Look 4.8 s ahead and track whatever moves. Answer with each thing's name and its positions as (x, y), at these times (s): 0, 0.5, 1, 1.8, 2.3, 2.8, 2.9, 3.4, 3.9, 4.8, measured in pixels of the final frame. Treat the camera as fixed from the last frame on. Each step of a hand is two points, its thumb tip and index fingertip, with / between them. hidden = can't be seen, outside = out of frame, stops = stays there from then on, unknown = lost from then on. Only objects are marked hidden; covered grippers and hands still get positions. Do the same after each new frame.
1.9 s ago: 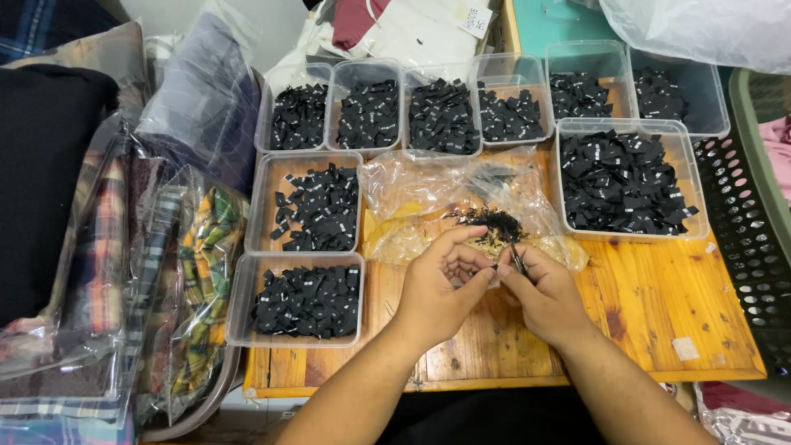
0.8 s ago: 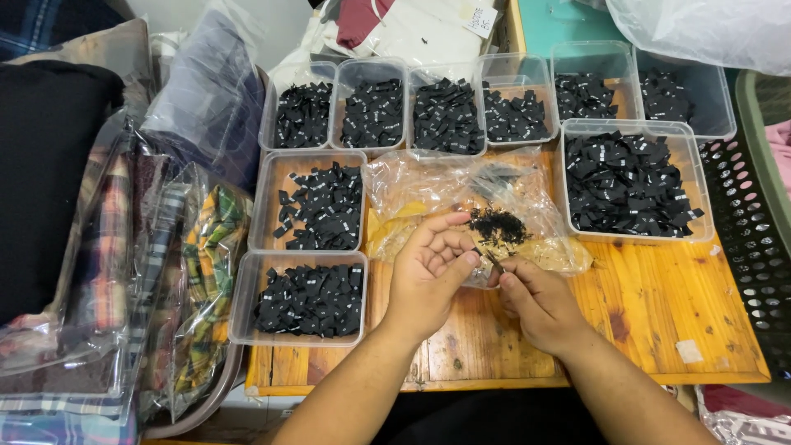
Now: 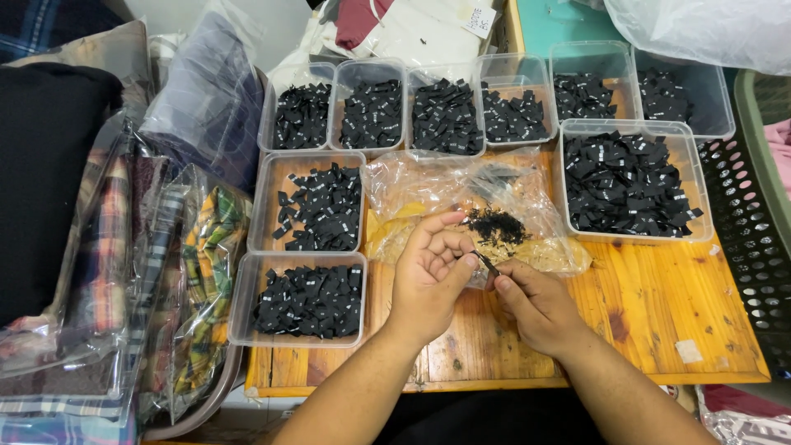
black thread snips: (491, 266) (491, 267) (491, 267) (492, 268) (491, 268) (490, 268) (490, 268) (491, 268) (492, 264) (523, 266)
small black fabric label: (475, 252) (474, 252) (474, 253) (479, 257) (478, 258) (476, 258) (477, 258) (478, 258) (479, 254) (463, 238)
left hand: (474, 258)/(459, 213) (473, 258)/(458, 213) (474, 259)/(459, 215) (478, 263)/(460, 217) (478, 264)/(460, 216) (474, 261)/(457, 215) (473, 262)/(458, 214) (476, 262)/(461, 216) (476, 261)/(458, 215) (453, 248)/(455, 223)
right hand: (505, 276)/(489, 292) (504, 273)/(488, 289) (505, 272)/(491, 291) (506, 274)/(490, 289) (502, 273)/(488, 287) (501, 273)/(488, 286) (502, 273)/(490, 286) (499, 272)/(487, 284) (502, 269)/(490, 282) (503, 265)/(511, 213)

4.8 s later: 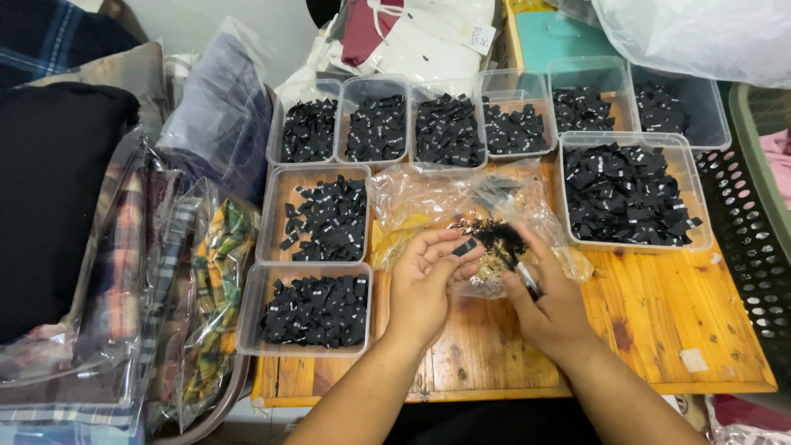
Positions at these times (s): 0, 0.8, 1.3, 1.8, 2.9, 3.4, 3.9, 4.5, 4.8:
black thread snips: (524, 274) hidden hidden hidden (506, 247) (505, 250) (518, 238) (519, 229) (531, 220)
small black fabric label: (465, 247) (469, 255) (472, 255) (470, 254) (466, 250) (474, 245) (478, 242) (481, 248) (496, 241)
left hand: (455, 257)/(457, 233) (467, 261)/(468, 246) (471, 262)/(470, 246) (469, 260)/(468, 244) (451, 265)/(457, 236) (461, 265)/(460, 233) (464, 265)/(464, 238) (469, 258)/(468, 249) (468, 256)/(471, 248)

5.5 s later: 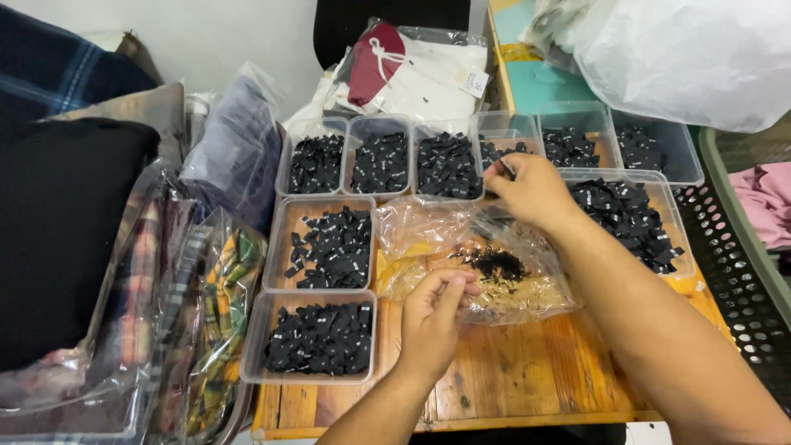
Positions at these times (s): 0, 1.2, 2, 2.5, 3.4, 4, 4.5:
black thread snips: (506, 168) (606, 242) (604, 232) (589, 231) (628, 221) (497, 350) (516, 352)
small bunch of black fabric labels: hidden hidden hidden hidden (613, 221) (479, 348) (484, 350)
left hand: (459, 279)/(476, 280) (465, 290)/(474, 279) (463, 294)/(476, 280) (463, 294)/(476, 279) (465, 292)/(474, 279) (451, 277)/(457, 266) (456, 280)/(459, 268)
right hand: (491, 178)/(488, 185) (590, 262)/(576, 245) (591, 249)/(578, 228) (585, 241)/(576, 226) (603, 222)/(599, 220) (495, 359)/(481, 335) (501, 359)/(497, 340)

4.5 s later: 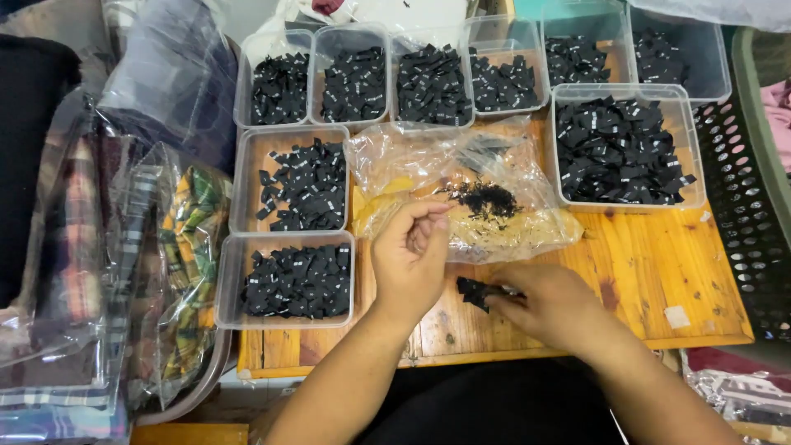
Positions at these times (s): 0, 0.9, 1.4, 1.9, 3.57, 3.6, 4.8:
black thread snips: (507, 292) (523, 230) (516, 213) (514, 229) (499, 232) stops
small black fabric label: hidden (483, 230) (463, 219) (467, 208) (467, 215) stops
left hand: (442, 221)/(445, 207) (480, 239)/(482, 222) (460, 221)/(462, 211) (460, 219)/(465, 197) (461, 220)/(462, 213) (461, 220)/(462, 213) (463, 224)/(466, 219)
right hand: (491, 299)/(488, 280) (485, 240)/(490, 237) (519, 222)/(502, 209) (501, 240)/(498, 200) (500, 239)/(498, 225) stops

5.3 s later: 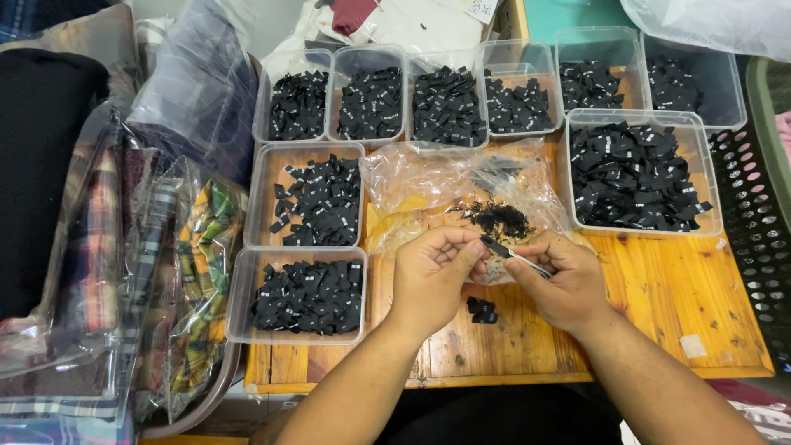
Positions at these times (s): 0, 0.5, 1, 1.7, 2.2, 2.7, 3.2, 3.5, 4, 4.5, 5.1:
black thread snips: (514, 256) (511, 253) (509, 253) (509, 254) (509, 254) (508, 254) (509, 256) (510, 255) (513, 251) (513, 257) (528, 247)
left hand: (479, 243)/(482, 240) (476, 240)/(480, 239) (474, 240)/(478, 240) (476, 243)/(479, 240) (478, 245)/(480, 242) (478, 246)/(481, 243) (479, 247)/(481, 244) (478, 244)/(480, 243) (478, 244)/(481, 238) (480, 245)/(481, 239) (476, 241)/(482, 220)
right hand: (510, 261)/(511, 251) (506, 256)/(508, 250) (507, 253)/(507, 247) (509, 259)/(506, 248) (508, 257)/(506, 248) (511, 260)/(507, 251) (508, 259)/(504, 250) (511, 256)/(508, 250) (514, 259)/(511, 246) (510, 262)/(510, 250) (522, 250)/(522, 236)

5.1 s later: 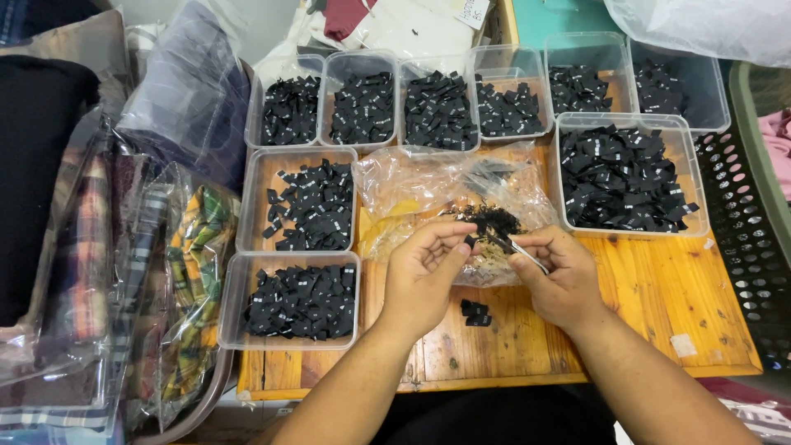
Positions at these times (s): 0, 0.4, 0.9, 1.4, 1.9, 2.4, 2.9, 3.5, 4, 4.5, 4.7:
black thread snips: (519, 250) (518, 244) (518, 241) (518, 241) (506, 250) (529, 266) (530, 243) (528, 242) (494, 252) stops
small black fabric label: (470, 241) (473, 245) (470, 242) (477, 248) (481, 251) (487, 250) (491, 252) (479, 243) stops
left hand: (467, 244)/(473, 223) (469, 249)/(474, 226) (464, 241)/(470, 230) (471, 246)/(459, 238) (480, 256)/(464, 252) (487, 255)/(473, 253) (488, 254)/(492, 241) (475, 246)/(480, 238) (470, 244)/(472, 235) (473, 249)/(478, 243) (474, 250)/(478, 244)
right hand: (513, 253)/(512, 238) (518, 249)/(514, 234) (523, 247)/(517, 233) (522, 246)/(515, 234) (518, 251)/(497, 245) (496, 273)/(492, 248) (498, 253)/(498, 243) (526, 244)/(503, 244) (508, 253)/(486, 261) (505, 263)/(494, 265) (505, 263)/(495, 270)

